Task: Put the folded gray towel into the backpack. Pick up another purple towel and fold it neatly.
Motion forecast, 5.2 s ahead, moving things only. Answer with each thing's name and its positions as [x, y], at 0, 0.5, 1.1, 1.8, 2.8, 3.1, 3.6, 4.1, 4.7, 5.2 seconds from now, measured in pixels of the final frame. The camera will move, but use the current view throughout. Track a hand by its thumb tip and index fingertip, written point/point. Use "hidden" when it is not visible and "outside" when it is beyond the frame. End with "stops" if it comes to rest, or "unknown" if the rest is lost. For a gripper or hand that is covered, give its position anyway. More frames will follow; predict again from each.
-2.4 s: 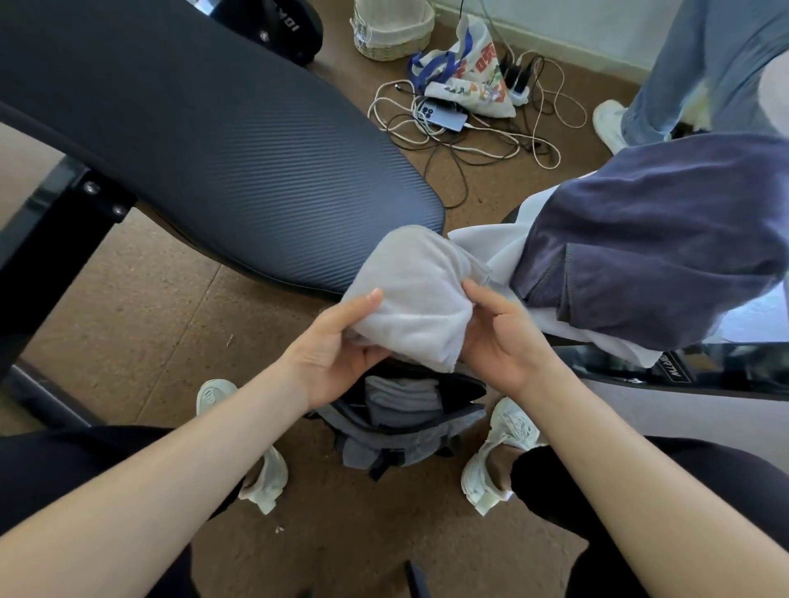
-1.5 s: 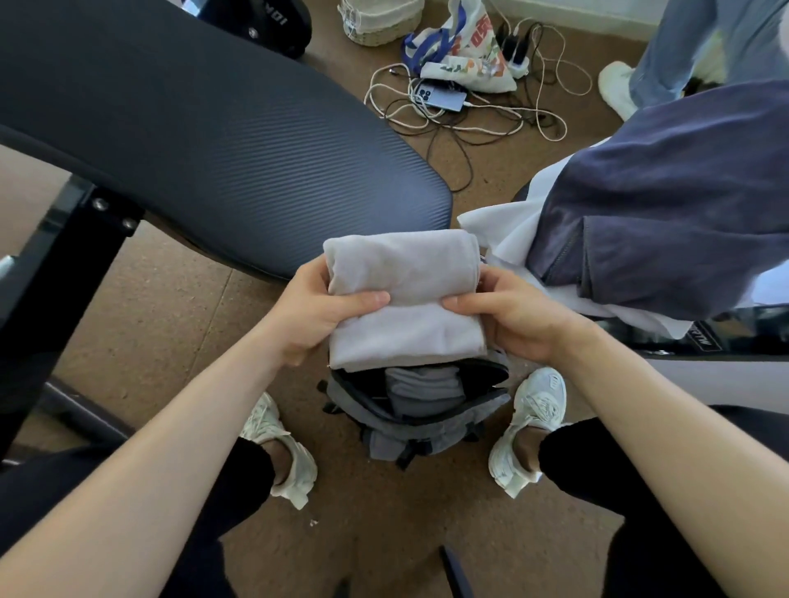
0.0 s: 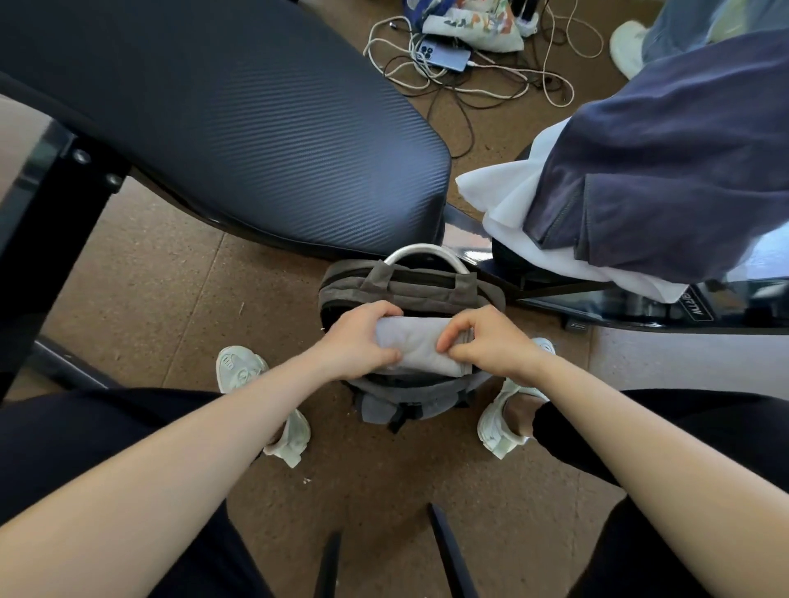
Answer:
gray towel: [422, 343] [425, 362] [412, 356] [423, 351] [423, 351] [423, 351] [423, 351] [423, 351] [423, 351] hidden
purple towel: [666, 166] [666, 166] [666, 166] [666, 166] [698, 168] [723, 169] [638, 144] [485, 222] [479, 261] [461, 388]
gray backpack: [411, 339] [425, 347] [412, 348] [416, 357] stops
left hand: [401, 357]/[401, 314] [404, 396]/[422, 293] [400, 406]/[418, 288] [387, 319]/[416, 298] [637, 228]/[636, 226] [658, 165]/[648, 179] [574, 73]/[592, 76] [451, 78]/[459, 112] [403, 225]/[413, 234] [516, 454]/[529, 400]
right hand: [451, 352]/[438, 353] [474, 371]/[441, 368] [434, 381]/[435, 361] [480, 334]/[473, 316] [745, 238]/[756, 250] outside [662, 217]/[742, 174] [613, 234]/[607, 223] [626, 244]/[666, 302] [499, 378]/[567, 411]

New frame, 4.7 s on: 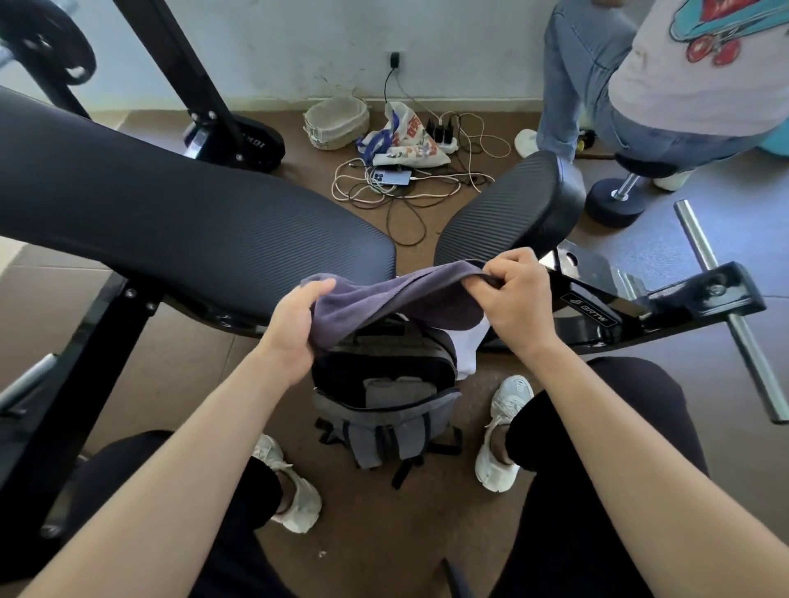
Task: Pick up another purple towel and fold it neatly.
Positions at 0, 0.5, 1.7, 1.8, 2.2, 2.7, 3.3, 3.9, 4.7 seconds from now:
purple towel: [394, 302] [377, 357] [348, 348] [358, 359] [387, 417] [377, 431] [369, 429] [366, 443] [360, 417]
left hand: [335, 286]/[349, 293] [389, 383]/[389, 351] [189, 336]/[187, 357] [241, 368]/[231, 400] [347, 431]/[369, 430] [334, 423]/[356, 413] [326, 424]/[345, 410] [318, 444]/[310, 445] [332, 483]/[329, 447]
right hand: [463, 271]/[488, 298] [366, 338]/[418, 358] [502, 312]/[514, 338] [466, 353]/[481, 373] [410, 411]/[408, 426] [377, 449]/[376, 452] [370, 465]/[368, 466] [392, 490]/[378, 490] [367, 463]/[328, 432]

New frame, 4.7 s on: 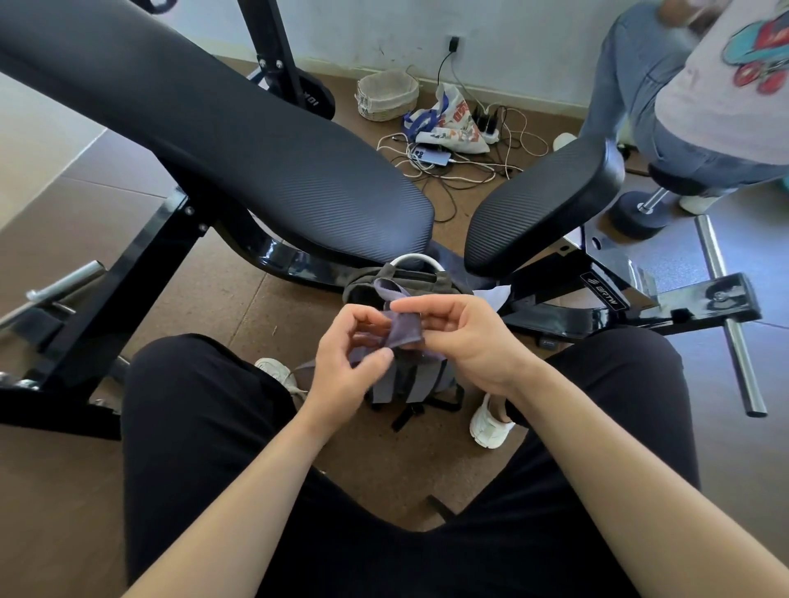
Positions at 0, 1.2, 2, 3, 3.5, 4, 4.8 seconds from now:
purple towel: [401, 328] [438, 353] [452, 353] [487, 345] [491, 338] [493, 337] [453, 319]
left hand: [391, 349]/[389, 326] [413, 366]/[420, 350] [405, 384]/[376, 389] [439, 384]/[437, 355] [476, 392]/[478, 385] [468, 376]/[464, 378] [370, 296]/[371, 284]
right hand: [419, 341]/[394, 310] [459, 290]/[457, 290] [546, 281]/[541, 283] [531, 310]/[528, 305] [526, 316]/[522, 312] [533, 307]/[528, 299] [558, 260]/[556, 255]

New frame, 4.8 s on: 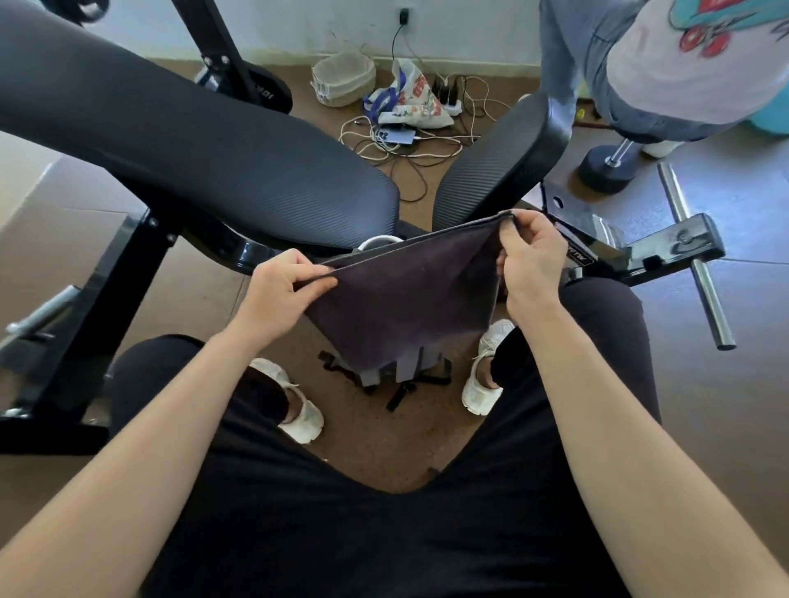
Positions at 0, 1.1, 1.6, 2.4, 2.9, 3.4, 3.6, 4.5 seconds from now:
purple towel: [413, 293] [389, 307] [386, 323] [379, 336] [384, 333] [362, 330] [381, 337] [407, 322]
left hand: [330, 282]/[331, 270] [292, 290]/[296, 287] [370, 312]/[369, 322] [338, 333]/[313, 284] [359, 305]/[370, 306] [299, 263]/[337, 272] [286, 268]/[345, 279] [378, 317]/[395, 309]
right hand: [506, 222]/[502, 217] [481, 245]/[477, 259] [402, 293]/[396, 299] [399, 305]/[387, 291] [422, 289]/[405, 281] [390, 348]/[385, 338] [400, 298]/[388, 304] [415, 300]/[411, 283]

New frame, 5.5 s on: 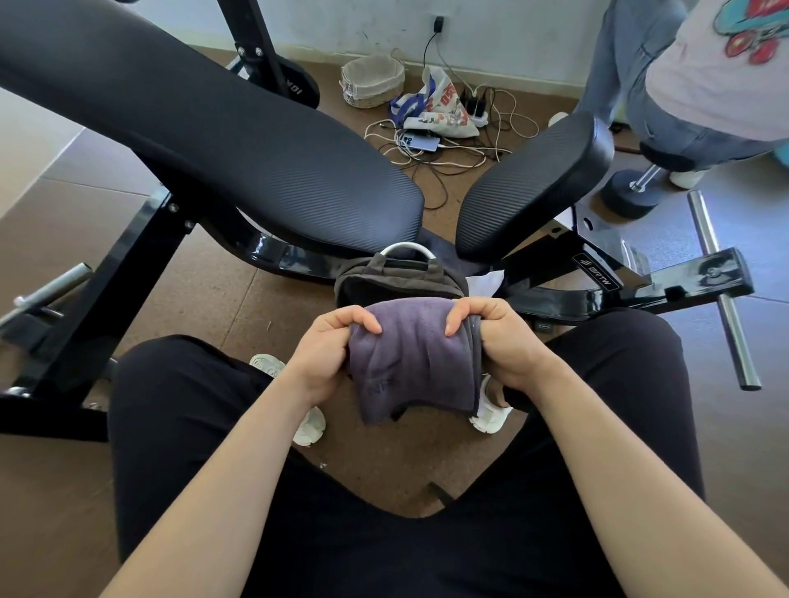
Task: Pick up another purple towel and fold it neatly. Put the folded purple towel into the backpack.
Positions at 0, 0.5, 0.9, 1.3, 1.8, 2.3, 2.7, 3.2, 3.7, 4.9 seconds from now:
purple towel: [414, 355] [409, 338] [412, 343] [419, 343] [436, 344] [416, 335] [418, 329] [410, 342] [403, 357] [444, 275]
left hand: [363, 335]/[381, 333] [352, 309]/[378, 308] [355, 314]/[385, 315] [360, 321]/[388, 312] [358, 291]/[402, 311] [381, 317]/[406, 320] [391, 350]/[392, 310] [368, 348]/[367, 353] [407, 381]/[408, 343] [385, 315]/[388, 298]
right hand: [462, 337]/[448, 334] [450, 313]/[448, 305] [447, 326]/[445, 304] [467, 324]/[460, 318] [470, 294]/[466, 292] [476, 269]/[425, 309] [447, 324]/[441, 298] [444, 336]/[448, 338] [423, 355]/[419, 322] [456, 298]/[455, 275]

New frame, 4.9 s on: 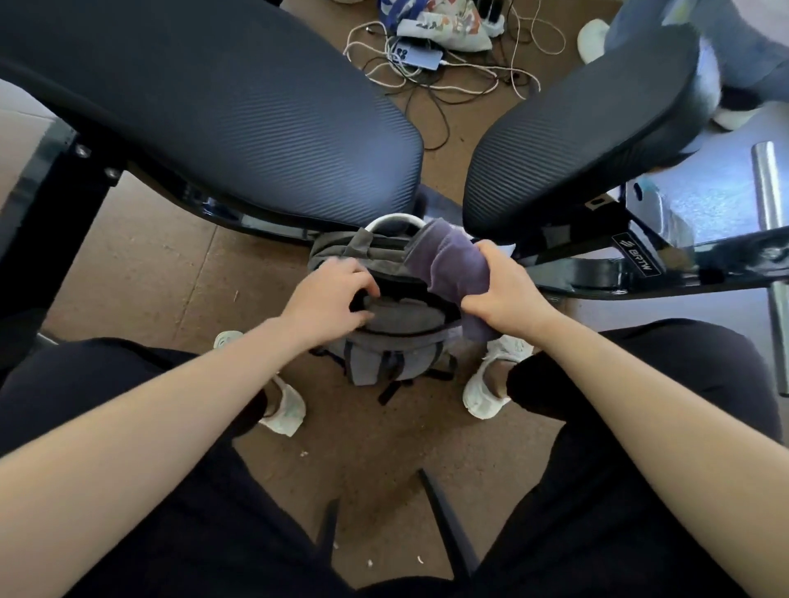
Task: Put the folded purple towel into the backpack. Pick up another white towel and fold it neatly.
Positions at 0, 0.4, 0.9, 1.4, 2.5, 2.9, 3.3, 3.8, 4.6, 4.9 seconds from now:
purple towel: [450, 269] [386, 287] [385, 321] [392, 320] hidden hidden hidden hidden hidden hidden
white towel: [505, 250] [505, 250] [505, 250] [505, 250] [460, 269] [466, 274] [497, 284] [559, 367] [457, 529] [424, 520]
gray backpack: [388, 308] [384, 291] [380, 290] [387, 291] [406, 295] [403, 298] [400, 300] [394, 313] stops
left hand: [372, 318]/[374, 294] [374, 348]/[372, 252] [372, 352]/[383, 252] [380, 344]/[387, 256] [422, 310]/[439, 284] [424, 307]/[440, 280] [436, 305]/[451, 269] [488, 347]/[465, 282] [450, 434]/[445, 466] [415, 412]/[401, 448]
right hand: [465, 302]/[465, 269] [406, 309]/[397, 282] [405, 331]/[391, 293] [411, 313]/[408, 303] [487, 272]/[497, 250] [490, 290]/[492, 290] [530, 299]/[533, 299] [583, 337]/[567, 328] [434, 483]/[423, 405] [430, 409]/[471, 446]

